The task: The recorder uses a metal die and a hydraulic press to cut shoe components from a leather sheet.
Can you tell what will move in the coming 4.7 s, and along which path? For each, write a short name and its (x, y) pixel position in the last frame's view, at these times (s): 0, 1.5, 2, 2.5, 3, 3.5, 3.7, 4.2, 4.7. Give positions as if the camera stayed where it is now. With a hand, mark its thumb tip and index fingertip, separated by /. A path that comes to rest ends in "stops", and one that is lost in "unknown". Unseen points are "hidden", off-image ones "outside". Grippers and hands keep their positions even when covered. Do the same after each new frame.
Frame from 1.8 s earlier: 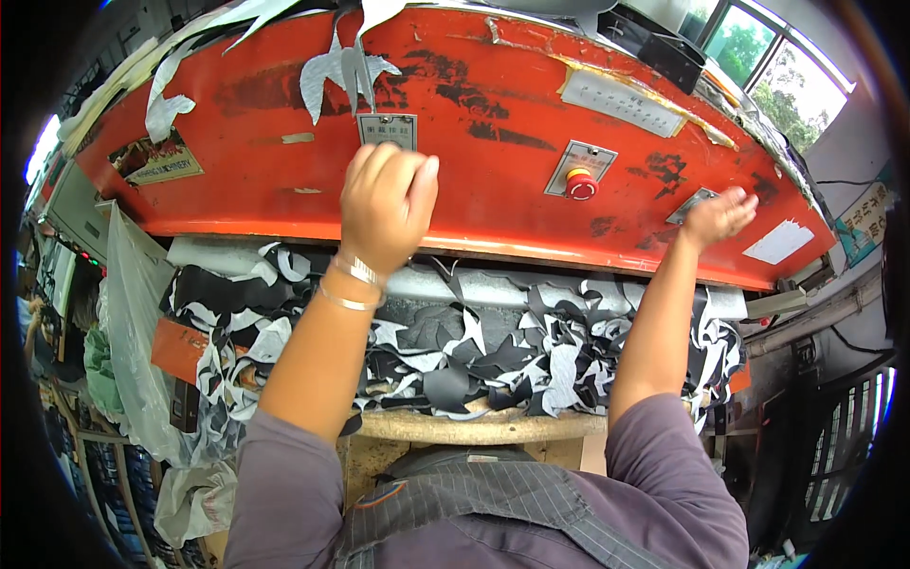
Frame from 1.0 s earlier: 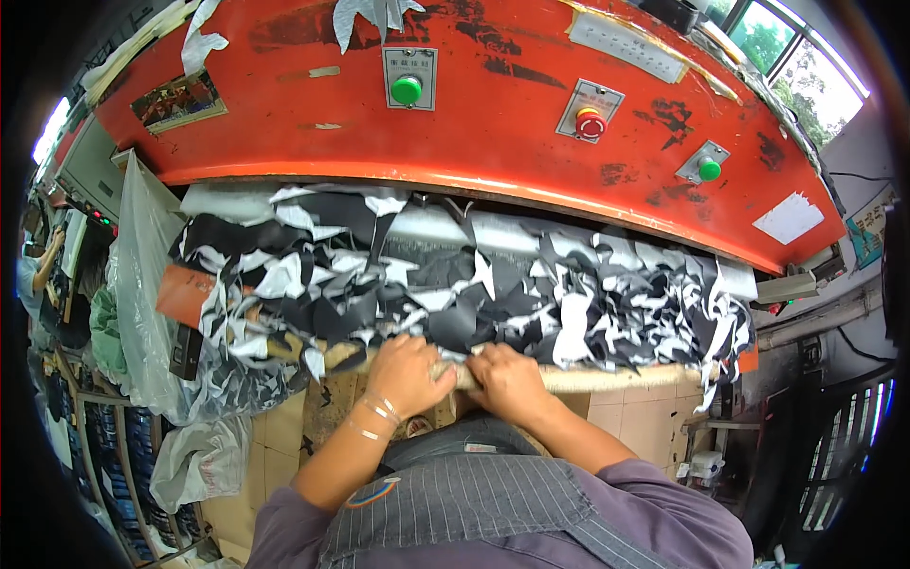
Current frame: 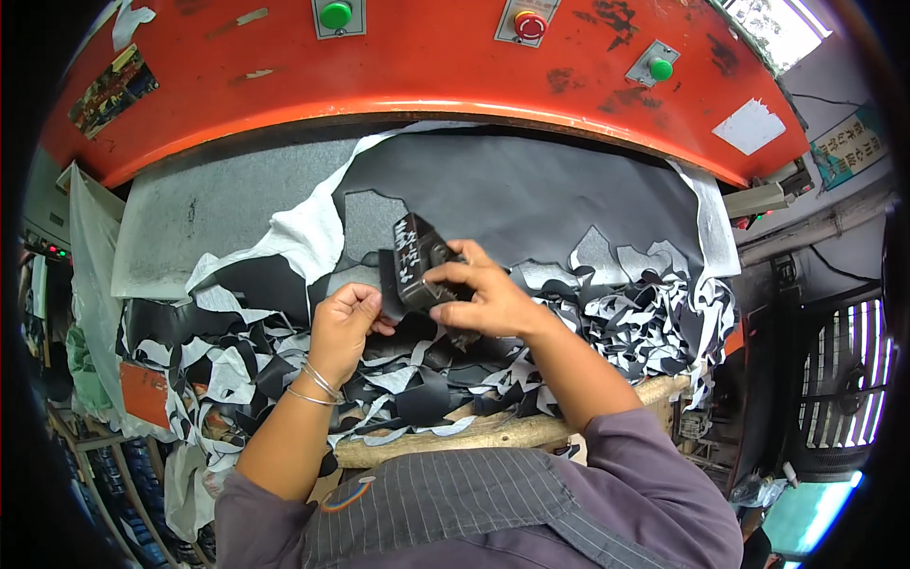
metal cutting die: (422, 265) (460, 222) (460, 226) (464, 226) (468, 226) (472, 226) (516, 209) (541, 226) (539, 224)
sliding press table with grey cutting board: (427, 284) (427, 284) (427, 284) (427, 284) (478, 280) (508, 276) stops
cut leather piece: hidden hidden hidden hidden hidden hidden (466, 235) (474, 250) (381, 331)
left hand: (378, 299)/(382, 299) (419, 275)/(402, 224) (399, 261)/(379, 215) (426, 405)/(400, 407) (453, 473)/(454, 451) (446, 329)/(440, 285) (467, 295)/(438, 222) (458, 246)/(434, 226) (347, 308)/(339, 262)
right hand: (437, 318)/(429, 280) (483, 268)/(486, 226) (516, 244)/(546, 179) (591, 333)/(606, 296) (481, 465)/(479, 442) (488, 262)/(473, 236) (508, 252)/(490, 233) (548, 260)/(540, 225) (553, 262)/(542, 207)

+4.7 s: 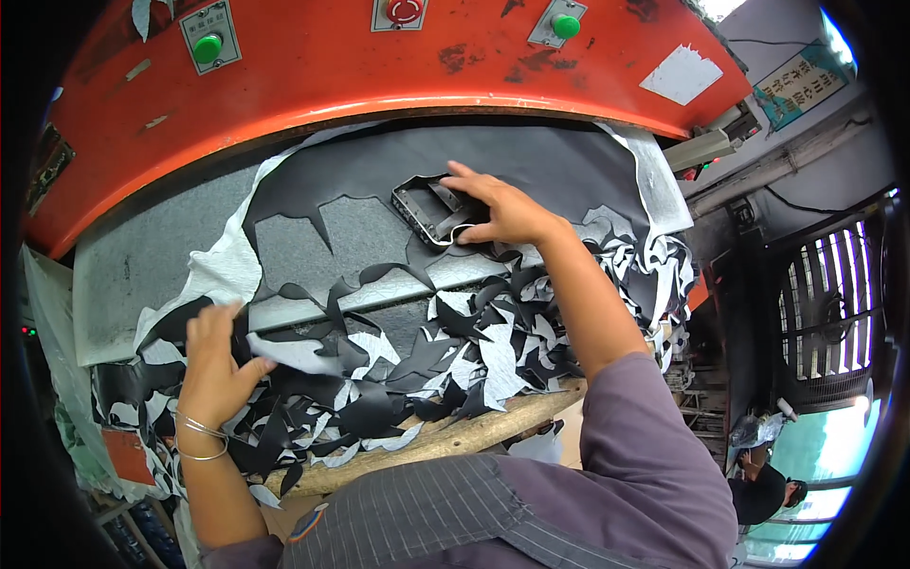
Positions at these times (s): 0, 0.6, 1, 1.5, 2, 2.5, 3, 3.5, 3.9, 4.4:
metal cutting die: (438, 211) (442, 220) (448, 209) (441, 212) (448, 231) (442, 226) (435, 222) (429, 219) (433, 211) (290, 184)
sliding press table with grey cutting board: (391, 289) (391, 289) (391, 289) (391, 289) (391, 289) (391, 289) (367, 285) (317, 310) stops
cut leather piece: hidden hidden hidden hidden hidden hidden hidden hidden (415, 230) (316, 408)
left hand: (256, 348)/(235, 305) (404, 268)/(381, 206) (411, 272)/(394, 212) (399, 274)/(388, 215) (342, 259)/(342, 231) (335, 418)/(319, 419) (410, 478)/(399, 460) (417, 309)/(410, 267) (449, 261)/(414, 179) (284, 269)/(272, 228)
right hand: (466, 242)/(446, 181) (489, 264)/(494, 215) (494, 254)/(498, 204) (486, 258)/(487, 210) (568, 192)/(583, 153) (554, 251)/(559, 217) (442, 456)/(435, 444) (457, 251)/(433, 207) (458, 275)/(439, 235) (331, 207)/(314, 180)

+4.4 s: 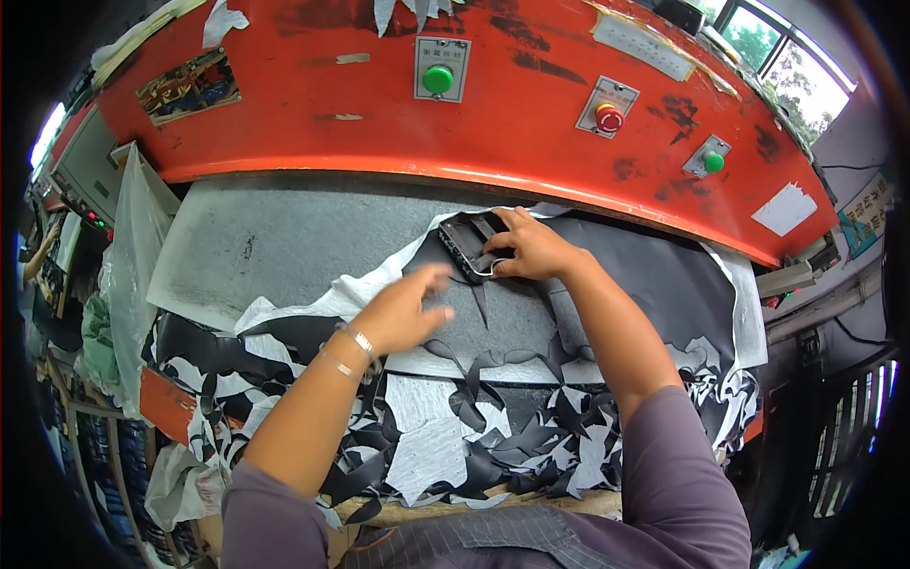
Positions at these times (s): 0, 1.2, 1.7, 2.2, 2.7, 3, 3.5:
metal cutting die: (476, 245) (466, 248) (466, 247) (466, 245) (466, 243) (503, 219) (530, 288)
sliding press table with grey cutting board: (448, 366) (448, 366) (448, 366) (473, 353) (505, 357) stops
left hand: (453, 315)/(446, 275) (402, 247)/(398, 223) (441, 375)/(413, 387) (462, 518)/(464, 510) (453, 317)/(447, 297) (436, 283)/(432, 250) (465, 303)/(464, 303)
right hand: (497, 277)/(487, 248) (579, 252)/(612, 209) (729, 311)/(745, 287) (479, 515)/(478, 493) (454, 278)/(480, 225) (502, 226)/(506, 191) (533, 296)/(524, 290)

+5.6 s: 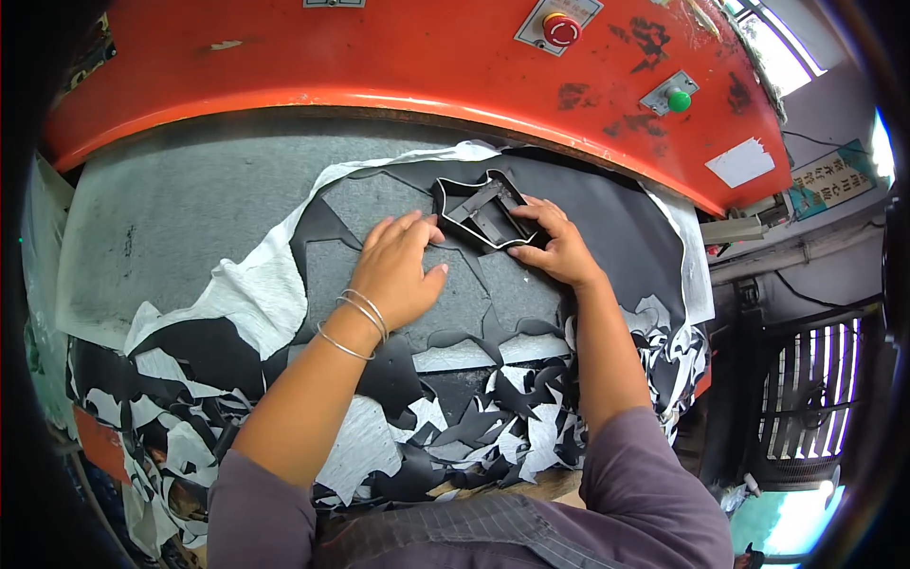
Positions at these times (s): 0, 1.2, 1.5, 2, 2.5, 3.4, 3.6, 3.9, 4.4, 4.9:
metal cutting die: (486, 211) (592, 336) (568, 309) (531, 268) (498, 234) (697, 435) (725, 373) (680, 297) (627, 280) (616, 269)
sliding press table with grey cutting board: (441, 356) (441, 356) (441, 356) (421, 300) (428, 326) stops
cut leather piece: hidden hidden hidden hidden hidden (600, 414) (581, 442) (560, 445) stops
left hand: (439, 269)/(436, 240) (360, 67)/(317, 109) (460, 505)/(439, 496) (441, 539)/(447, 525) (436, 243)/(433, 198) (593, 417)/(583, 406) (559, 424)/(544, 425) (563, 397)/(532, 371) (567, 326)/(563, 293) (572, 325)/(565, 291)
right hand: (514, 258)/(514, 209) (775, 194)/(783, 197) (548, 438)/(553, 382) (462, 528)/(465, 517) (459, 256)/(471, 196) (616, 442)/(602, 404) (646, 377)/(635, 340) (592, 274)/(585, 249) (580, 316)/(590, 248) (587, 308)/(587, 253)

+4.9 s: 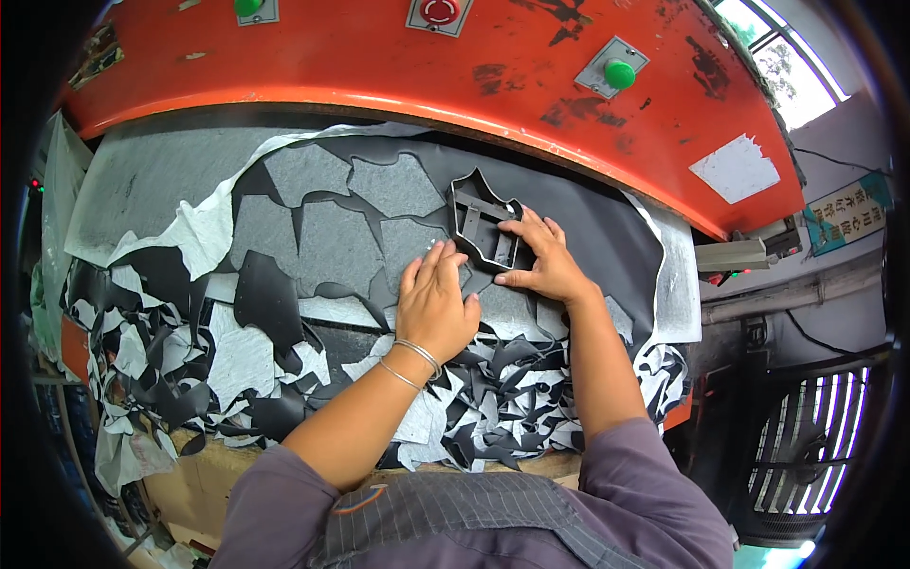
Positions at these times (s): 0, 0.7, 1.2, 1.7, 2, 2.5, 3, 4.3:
sliding press table with grey cutting board: (384, 313) (384, 313) (384, 313) (384, 313) (384, 313) (384, 313) (384, 313) (394, 282)
left hand: (469, 297)/(461, 256) (453, 298)/(443, 273) (452, 281)/(452, 248) (423, 246)/(436, 220) (424, 249)/(436, 223) (422, 243)/(432, 220) (425, 244)/(435, 225) (396, 503)/(394, 484)
right hand: (499, 286)/(507, 227) (512, 220)/(520, 222) (488, 288)/(507, 245) (487, 286)/(506, 236) (488, 287)/(509, 235) (493, 280)/(505, 221) (498, 277)/(507, 225) (413, 498)/(418, 480)

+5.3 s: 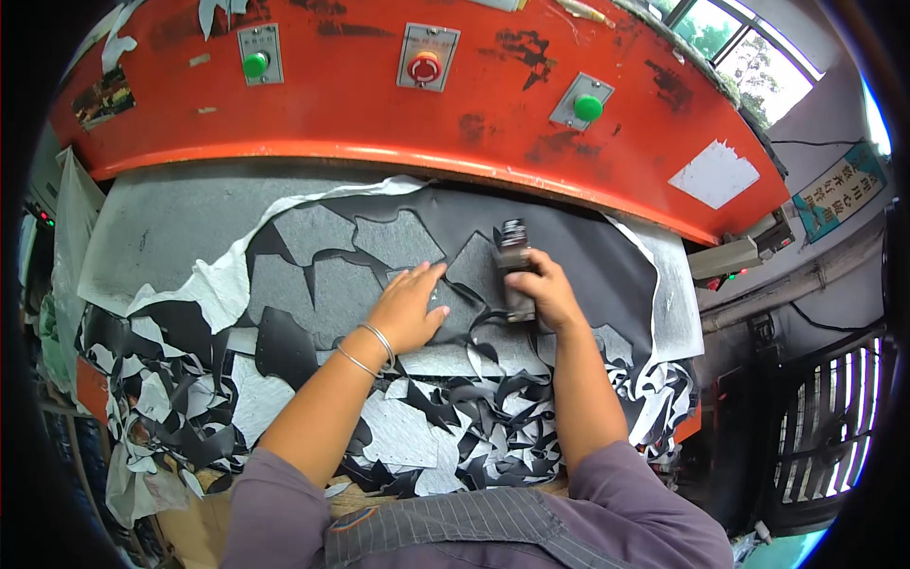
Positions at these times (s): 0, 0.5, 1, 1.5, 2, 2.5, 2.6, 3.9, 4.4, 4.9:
metal cutting die: (515, 267) (505, 263) (449, 211) (451, 209) (460, 207) (454, 204) (453, 201) hidden (450, 239) (468, 200)
sliding press table with grey cutting board: (419, 360) (419, 360) (419, 360) (419, 360) (419, 360) (419, 360) (419, 360) (403, 364) (401, 360) (413, 362)
cut leather piece: hidden (458, 339) (454, 380) (437, 449) stops
left hand: (446, 312)/(443, 267) (462, 341)/(449, 335) (455, 400)/(438, 389) (418, 326)/(404, 288) (433, 258)/(410, 210) (424, 259)/(398, 207) (424, 257)/(399, 206) (398, 517)/(389, 511) (390, 509)/(368, 507) (435, 251)/(409, 205)
right hand: (510, 276)/(507, 260) (498, 249)/(501, 260) (422, 211)/(473, 214) (484, 225)/(493, 188) (474, 235)/(488, 220) (482, 231)/(490, 185) (481, 228)/(490, 183) (406, 463)/(410, 440) (475, 330)/(481, 314) (477, 229)/(480, 222)

